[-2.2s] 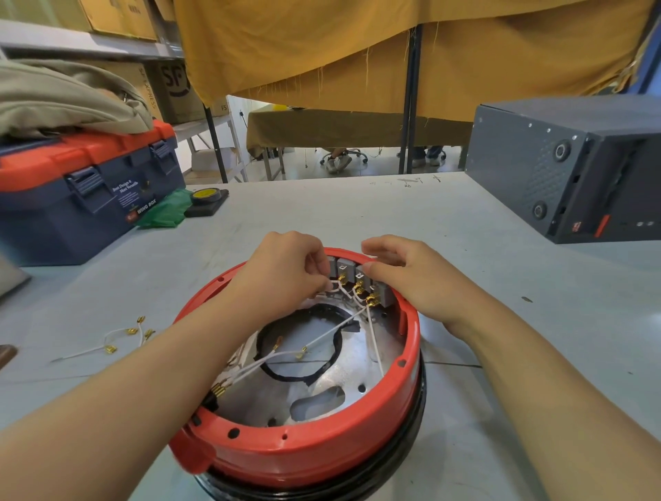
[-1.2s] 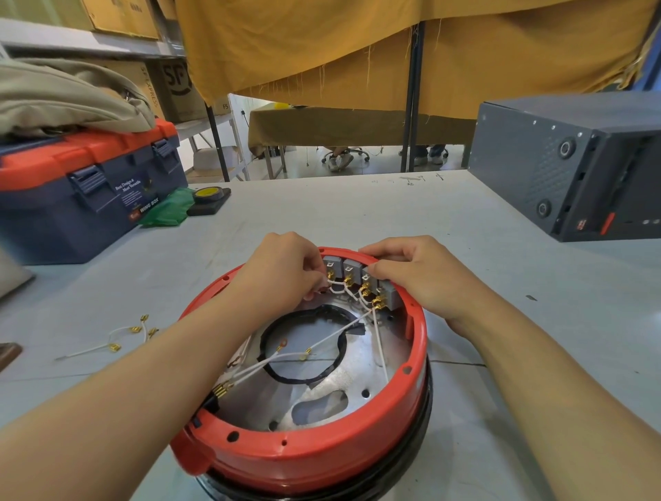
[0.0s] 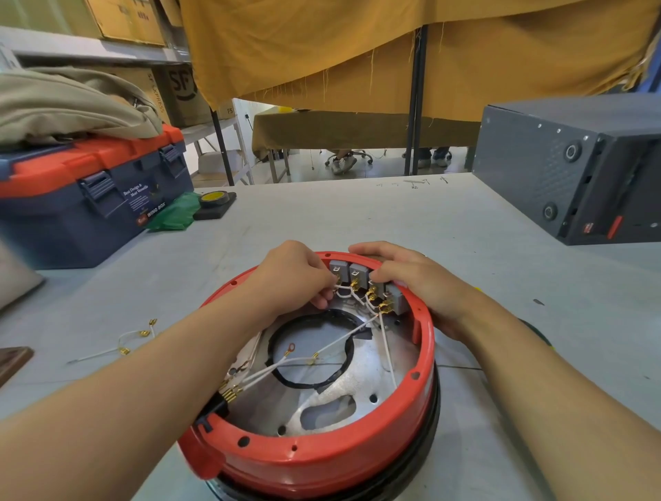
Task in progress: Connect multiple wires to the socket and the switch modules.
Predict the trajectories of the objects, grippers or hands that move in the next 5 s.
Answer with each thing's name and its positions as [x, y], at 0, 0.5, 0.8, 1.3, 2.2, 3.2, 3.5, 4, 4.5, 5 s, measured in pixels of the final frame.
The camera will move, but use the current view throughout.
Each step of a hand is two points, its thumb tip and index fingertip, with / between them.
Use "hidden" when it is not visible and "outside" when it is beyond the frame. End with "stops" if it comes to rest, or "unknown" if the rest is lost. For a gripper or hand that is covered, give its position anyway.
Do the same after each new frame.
round red and black cooker base: [311, 378] [310, 378] [311, 377] [309, 376] [310, 376] [332, 369] [332, 369] [332, 369] [332, 369] [308, 371]
white jumper wire with brass terminals: [129, 336] [129, 336] [129, 336] [129, 336] [129, 336] [129, 336] [134, 333] [133, 334] [114, 318] [202, 302]
bent white lead wire: [261, 333] [262, 335] [262, 332] hidden hidden [267, 303] stops
left hand: [329, 276]/[332, 291] [330, 279]/[333, 294] [330, 278]/[332, 295] [352, 281]/[353, 287] [352, 281]/[352, 290] [152, 344]/[152, 326] [138, 346]/[153, 331] [142, 330]/[144, 321] [130, 325]/[138, 315] [226, 275]/[238, 270]
right hand: [366, 279]/[344, 255] [370, 279]/[343, 251] [368, 277]/[345, 253] [371, 274]/[361, 263] [371, 259]/[375, 268] [375, 270]/[354, 261] [375, 270]/[353, 261] [376, 272]/[354, 261] [375, 273]/[354, 264] [370, 269]/[357, 262]

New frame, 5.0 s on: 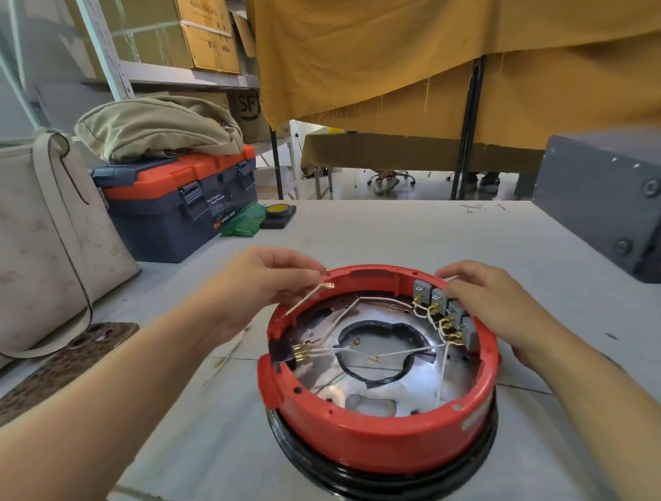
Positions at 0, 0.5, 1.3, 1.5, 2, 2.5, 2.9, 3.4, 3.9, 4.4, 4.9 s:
round red and black cooker base: [379, 374] [379, 376] [364, 364] stops
white jumper wire with brass terminals: [306, 297] [394, 307] [404, 317] [409, 319] [416, 320] [417, 319] [423, 321] [416, 317] [415, 317] [427, 321] [415, 322]
left hand: [316, 278]/[327, 274] [391, 301]/[398, 285] [405, 300]/[412, 300] [408, 302]/[414, 304] [414, 302]/[417, 305] [419, 297]/[420, 301] [418, 295]/[419, 302] [415, 294]/[418, 302] [417, 294]/[416, 301] [432, 313]/[428, 315] [431, 313]/[424, 314]
right hand: [440, 286]/[428, 278] [440, 289]/[419, 273] [429, 282]/[422, 269] stops

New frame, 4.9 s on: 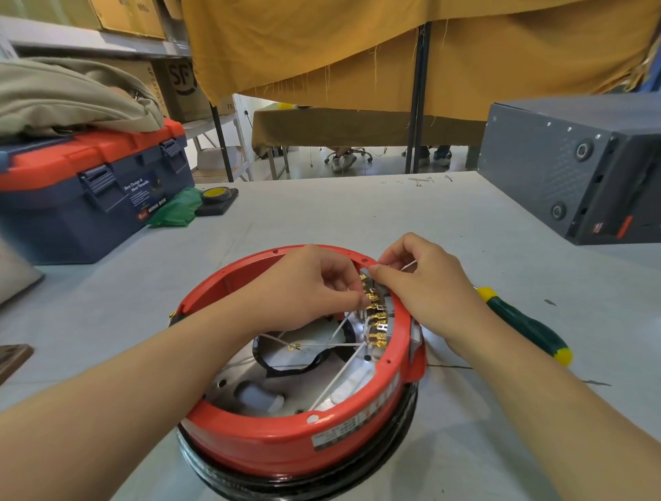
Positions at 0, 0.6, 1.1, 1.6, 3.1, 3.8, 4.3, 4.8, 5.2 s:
left hand: [370, 299]/[363, 301] [366, 290]/[359, 296] [367, 290]/[360, 298] [370, 289]/[363, 298] [354, 279]/[351, 294] [357, 276]/[351, 292] [370, 294]/[365, 298] [373, 288]/[367, 298] [365, 269]/[355, 275]

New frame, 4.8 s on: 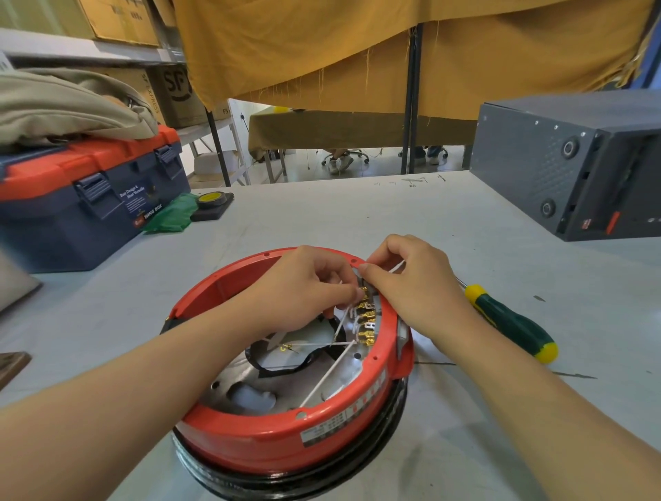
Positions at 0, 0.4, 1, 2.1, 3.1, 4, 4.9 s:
round red and black cooker base: [288, 365] [289, 363] [295, 355] [306, 348] [290, 354] [283, 354] [281, 353]
short white wire with brass terminals: hidden hidden [156, 351] [161, 325] [227, 281] [339, 291] [342, 291]
left hand: [363, 288]/[357, 298] [354, 269]/[344, 276] [159, 317]/[171, 311] [163, 319]/[162, 326] [239, 276]/[248, 270] [343, 287]/[352, 292] [347, 293]/[351, 289]
right hand: [358, 261]/[367, 270] [357, 268]/[358, 262] [360, 262]/[353, 251] [368, 265]/[357, 251] [357, 265]/[343, 251] [358, 261]/[347, 249] [359, 263]/[349, 248]

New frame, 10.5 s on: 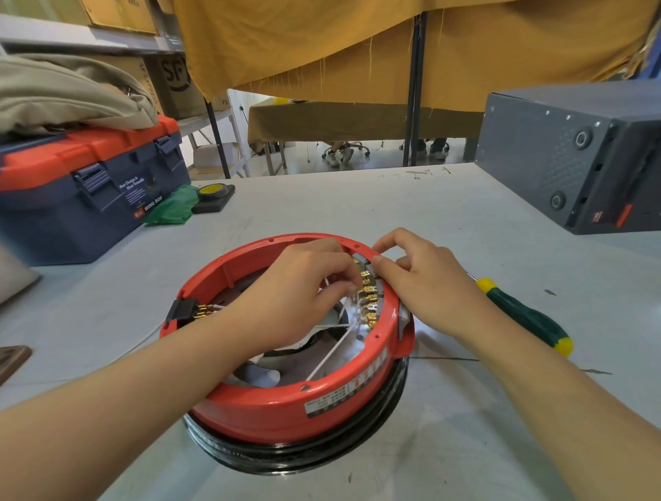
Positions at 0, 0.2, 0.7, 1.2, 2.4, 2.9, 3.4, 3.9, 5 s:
round red and black cooker base: [288, 348] [288, 349] [288, 348] [288, 347] [314, 339] [314, 337] [314, 337] [299, 329] [290, 332]
short white wire with brass terminals: [353, 288] [357, 289] [358, 289] [358, 289] [326, 288] [326, 288] [326, 288] [326, 288] hidden
long white wire with ring terminal: [139, 343] [139, 343] [139, 343] [139, 343] [126, 330] [85, 353] [95, 302] [158, 283] [316, 280]
left hand: [353, 281]/[358, 288] [356, 281]/[362, 289] [355, 280]/[360, 287] [357, 280]/[365, 286] [158, 329]/[177, 306] [162, 321]/[165, 321] [161, 282]/[175, 280] [230, 277]/[242, 276] [355, 290]/[358, 289]
right hand: [368, 249]/[366, 251] [368, 249]/[365, 251] [368, 247]/[367, 251] [370, 248]/[367, 252] [374, 252]/[367, 244] [372, 253]/[367, 244] [375, 252]/[374, 243] [369, 246]/[376, 235] [368, 253]/[364, 235]

